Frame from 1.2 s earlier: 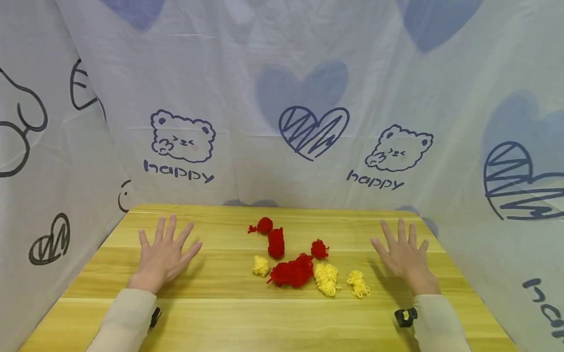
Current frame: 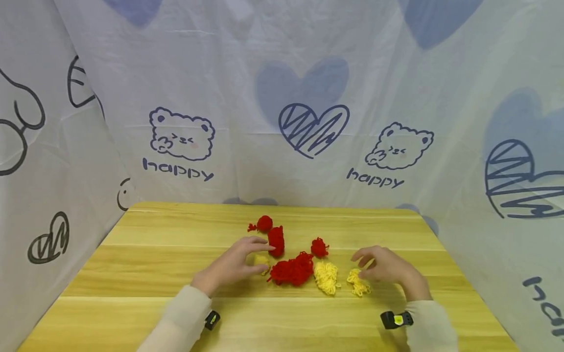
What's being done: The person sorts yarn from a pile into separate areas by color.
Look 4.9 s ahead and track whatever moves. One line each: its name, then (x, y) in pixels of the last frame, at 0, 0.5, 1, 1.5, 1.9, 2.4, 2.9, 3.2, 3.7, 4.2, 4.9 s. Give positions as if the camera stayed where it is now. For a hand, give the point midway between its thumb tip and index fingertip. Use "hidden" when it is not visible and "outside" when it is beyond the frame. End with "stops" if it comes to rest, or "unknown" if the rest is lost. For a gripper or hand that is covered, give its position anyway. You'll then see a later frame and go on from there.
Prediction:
small loose yellow yarn bundle: (358, 283) (358, 283) (357, 283) (358, 281) (364, 278) (377, 273) (390, 273) (395, 274) (405, 275) (412, 275) (415, 276)
left hand: (270, 254) (290, 262) (294, 264) stops
right hand: (349, 265) (349, 272) (348, 274) (349, 273) (355, 270) (368, 266) (380, 264) (385, 264) (395, 265) (402, 265) (405, 265)

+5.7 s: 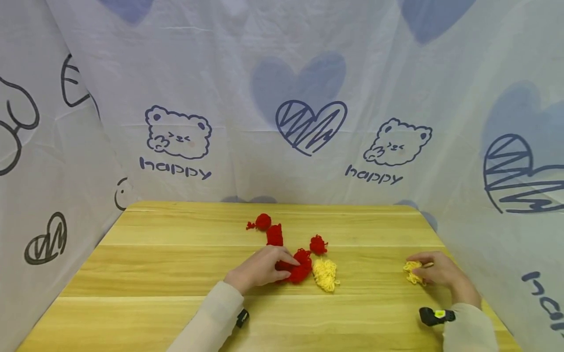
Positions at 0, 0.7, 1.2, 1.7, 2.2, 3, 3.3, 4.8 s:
large red yarn bundle: (295, 267) (295, 267) (296, 267) (296, 268) (296, 268) (282, 262) (273, 260) (213, 251)
left hand: (293, 266) (293, 265) (293, 265) (293, 265) (292, 264) (279, 257) (270, 254) (213, 248)
right hand: (402, 260) (402, 255) (395, 250) (376, 249) (361, 251) (342, 254) (335, 255) (316, 267)

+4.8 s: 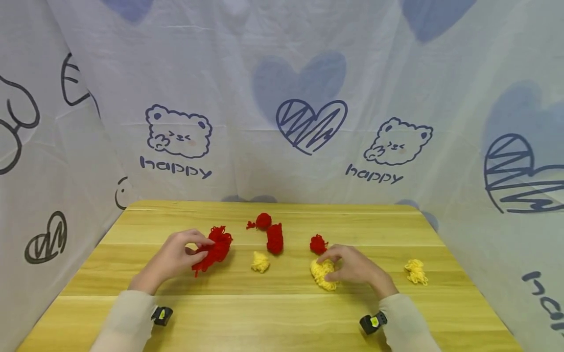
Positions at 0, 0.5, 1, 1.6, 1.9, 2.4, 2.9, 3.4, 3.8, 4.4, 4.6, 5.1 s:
large red yarn bundle: (213, 250) (195, 250) (178, 255) (158, 261) (151, 262) (145, 265) stops
left hand: (213, 246) (196, 248) (180, 252) (160, 258) (153, 259) (150, 261) stops

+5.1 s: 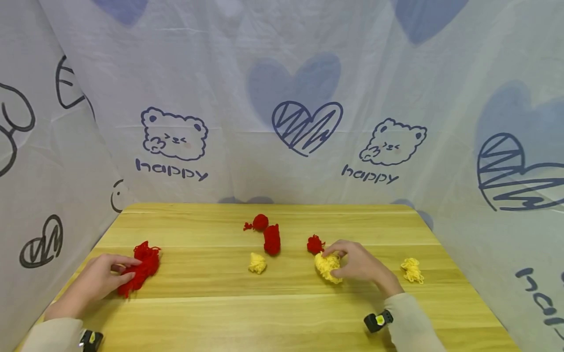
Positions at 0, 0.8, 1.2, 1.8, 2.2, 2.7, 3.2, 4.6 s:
large yellow yarn bundle: (328, 267) (348, 264) (357, 264) (370, 263) (381, 263) (387, 265) (391, 267) (391, 268)
right hand: (323, 261) (340, 257) (349, 258) (361, 256) (371, 257) (377, 259) stops

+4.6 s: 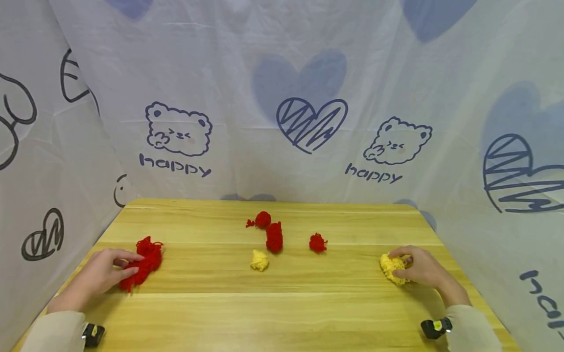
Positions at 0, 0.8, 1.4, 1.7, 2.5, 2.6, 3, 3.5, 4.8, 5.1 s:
right hand: (382, 262) (382, 260) (373, 247) (352, 244) (312, 249) (308, 250) (290, 252) (272, 256) (258, 259) (258, 262)

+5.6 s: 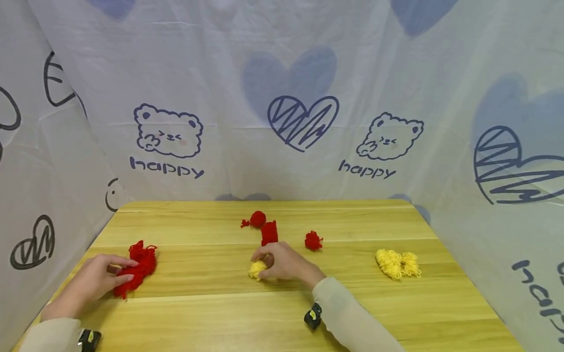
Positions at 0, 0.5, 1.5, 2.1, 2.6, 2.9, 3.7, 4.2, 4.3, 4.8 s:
small yellow yarn ball: (256, 270) (261, 271) (272, 266) (282, 263) (291, 260) (299, 258) (320, 255) (331, 254) (334, 254) (344, 254)
right hand: (254, 265) (258, 267) (269, 260) (278, 258) (287, 256) (294, 254) (315, 251) (325, 249) (328, 249) (337, 249)

